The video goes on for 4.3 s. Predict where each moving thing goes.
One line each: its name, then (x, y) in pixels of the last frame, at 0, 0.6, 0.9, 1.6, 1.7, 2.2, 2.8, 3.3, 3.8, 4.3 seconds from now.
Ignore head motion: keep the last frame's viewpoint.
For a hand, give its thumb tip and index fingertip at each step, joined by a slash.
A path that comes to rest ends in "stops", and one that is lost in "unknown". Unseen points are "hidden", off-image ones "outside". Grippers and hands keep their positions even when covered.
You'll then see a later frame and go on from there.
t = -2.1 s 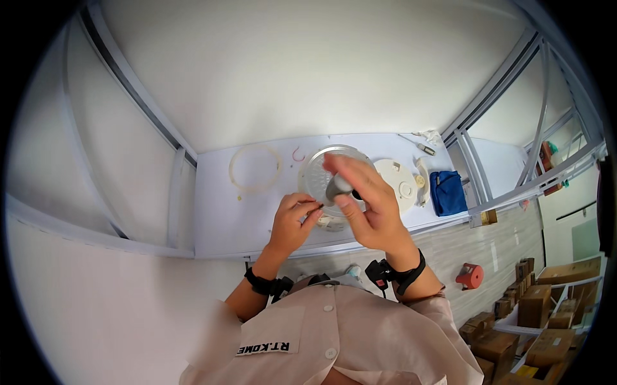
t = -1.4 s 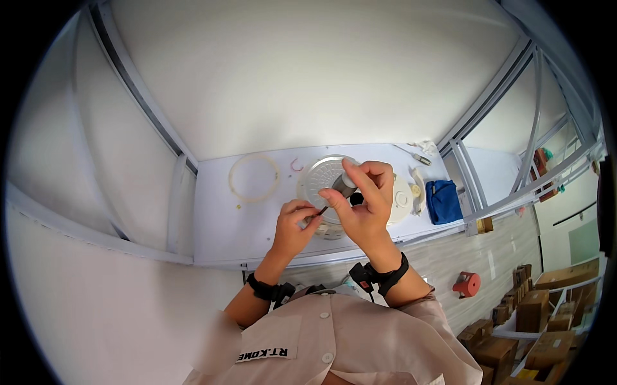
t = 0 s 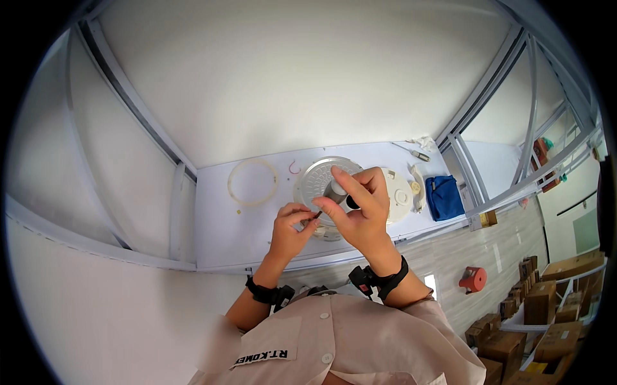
left hand: (316, 222)/(314, 215) (316, 222)/(314, 216) (316, 222)/(313, 216) (316, 222)/(313, 217) (316, 222)/(313, 217) (315, 223)/(312, 218) (312, 225)/(309, 217) (313, 233)/(311, 216) stops
right hand: (321, 202)/(335, 166) (323, 199)/(331, 164) (321, 203)/(318, 169) (320, 199)/(324, 163) (313, 206)/(318, 164) (309, 208)/(313, 169) (320, 204)/(313, 169) (320, 198)/(324, 175) (313, 196)/(318, 175) (330, 197)/(320, 172)

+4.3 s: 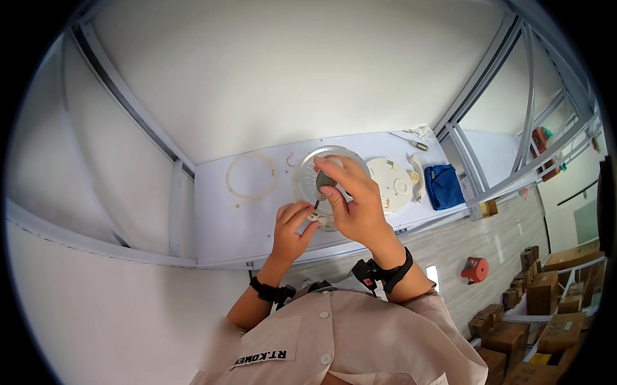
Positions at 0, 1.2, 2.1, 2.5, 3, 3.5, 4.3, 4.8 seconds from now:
large grey-handled screwdriver: (324, 183) (341, 172) (401, 178) (401, 184) (405, 185) (412, 182) (429, 177) (466, 158)
left hand: (317, 224)/(312, 208) (326, 232)/(325, 217) (339, 234)/(326, 217) (328, 228)/(320, 212) (317, 219)/(312, 211) (327, 219)/(319, 215) (341, 220)/(334, 217) (395, 197)/(395, 192)
right hand: (328, 185)/(316, 160) (330, 185)/(338, 144) (392, 183)/(407, 151) (392, 189)/(408, 158) (397, 190)/(413, 159) (405, 186)/(421, 157) (424, 176)/(436, 150) (465, 159)/(466, 137)

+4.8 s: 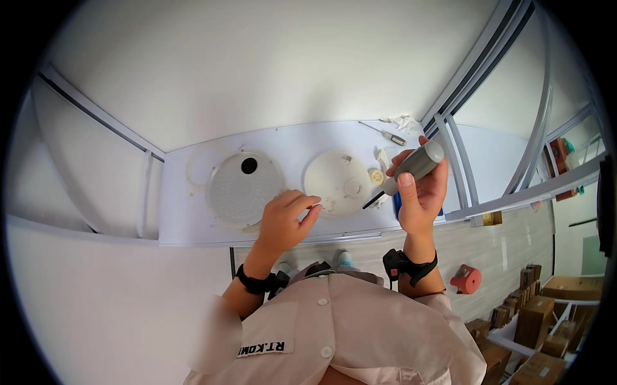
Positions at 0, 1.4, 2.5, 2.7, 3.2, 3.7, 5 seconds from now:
large grey-handled screwdriver: (408, 171) (446, 175) (440, 166) (440, 167) (432, 166) (418, 168) (271, 207)
left hand: (317, 206)/(316, 200) (342, 197)/(339, 197) (361, 187)/(364, 181) (359, 189)/(363, 184) (354, 190)/(356, 186) (349, 200)/(346, 194) (260, 224)/(254, 220)
right hand: (401, 173)/(417, 138) (443, 180)/(444, 152) (452, 171)/(460, 143) (451, 171)/(459, 144) (443, 168)/(460, 135) (431, 161)/(439, 140) (266, 217)/(285, 170)

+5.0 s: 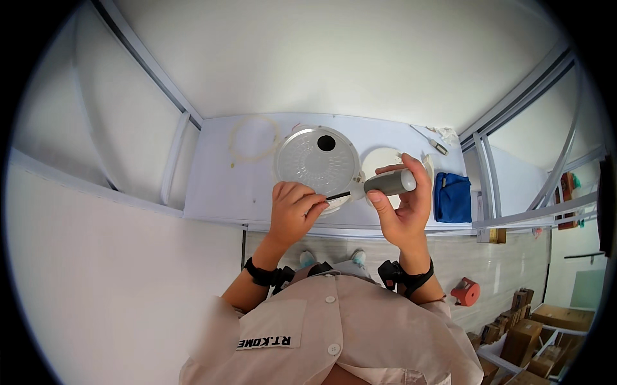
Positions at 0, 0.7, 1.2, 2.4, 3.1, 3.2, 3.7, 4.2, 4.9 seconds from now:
large grey-handled screwdriver: (376, 186) (344, 183) (338, 182) (335, 188) (344, 186) (345, 184) (340, 185) (340, 190) (333, 192)
right hand: (367, 195)/(398, 153) (332, 194)/(350, 140) (331, 188)/(332, 151) (327, 208)/(324, 173) (334, 199)/(341, 158) (331, 200)/(339, 156) (330, 199)/(333, 156) (327, 202)/(329, 166) (321, 213)/(318, 169)

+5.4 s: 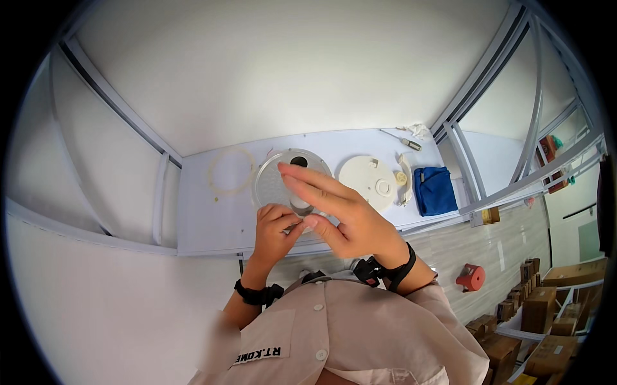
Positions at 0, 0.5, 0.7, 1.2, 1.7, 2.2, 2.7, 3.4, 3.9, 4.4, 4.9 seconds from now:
large grey-handled screwdriver: (301, 206) (300, 207) (297, 206) (304, 200) (302, 196) (311, 193) (318, 178) (429, 167) (464, 171) (449, 172) (450, 157)
left hand: (305, 224)/(301, 221) (305, 223)/(300, 221) (306, 223)/(301, 220) (304, 222)/(301, 219) (304, 221)/(301, 217) (304, 221)/(300, 218) (305, 220)/(301, 218) (375, 197)/(373, 186) (366, 194)/(362, 187) (365, 191)/(362, 191) (379, 182)/(381, 179)
right hand: (300, 222)/(284, 189) (295, 218)/(283, 195) (297, 218)/(282, 198) (291, 216)/(282, 198) (289, 211)/(284, 191) (300, 205)/(299, 170) (304, 194)/(307, 153) (420, 178)/(431, 143) (457, 182)/(466, 156) (444, 183)/(449, 157) (460, 161)/(465, 139)

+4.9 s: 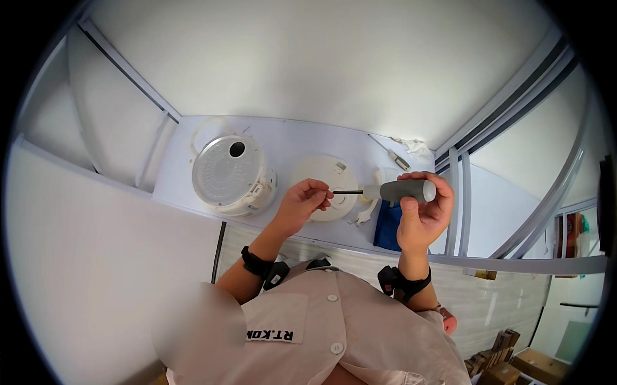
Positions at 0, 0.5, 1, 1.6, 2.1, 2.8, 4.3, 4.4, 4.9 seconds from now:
large grey-handled screwdriver: (390, 192) (379, 189) (379, 188) (381, 187) (371, 182) (220, 174) (173, 172) (171, 170) (169, 168)
left hand: (321, 191)/(325, 189) (313, 194)/(321, 191) (311, 197)/(317, 192) (312, 206)/(318, 201) (301, 214)/(305, 210) (220, 194)/(220, 188) (210, 197)/(212, 187) (210, 196)/(213, 186) (208, 191)/(212, 186)
right hand: (400, 201)/(429, 174) (392, 197)/(419, 168) (398, 194)/(422, 166) (406, 187)/(419, 155) (392, 174)/(411, 141) (216, 182)/(267, 121) (174, 180)/(171, 148) (174, 179)/(166, 147) (172, 175)/(164, 145)

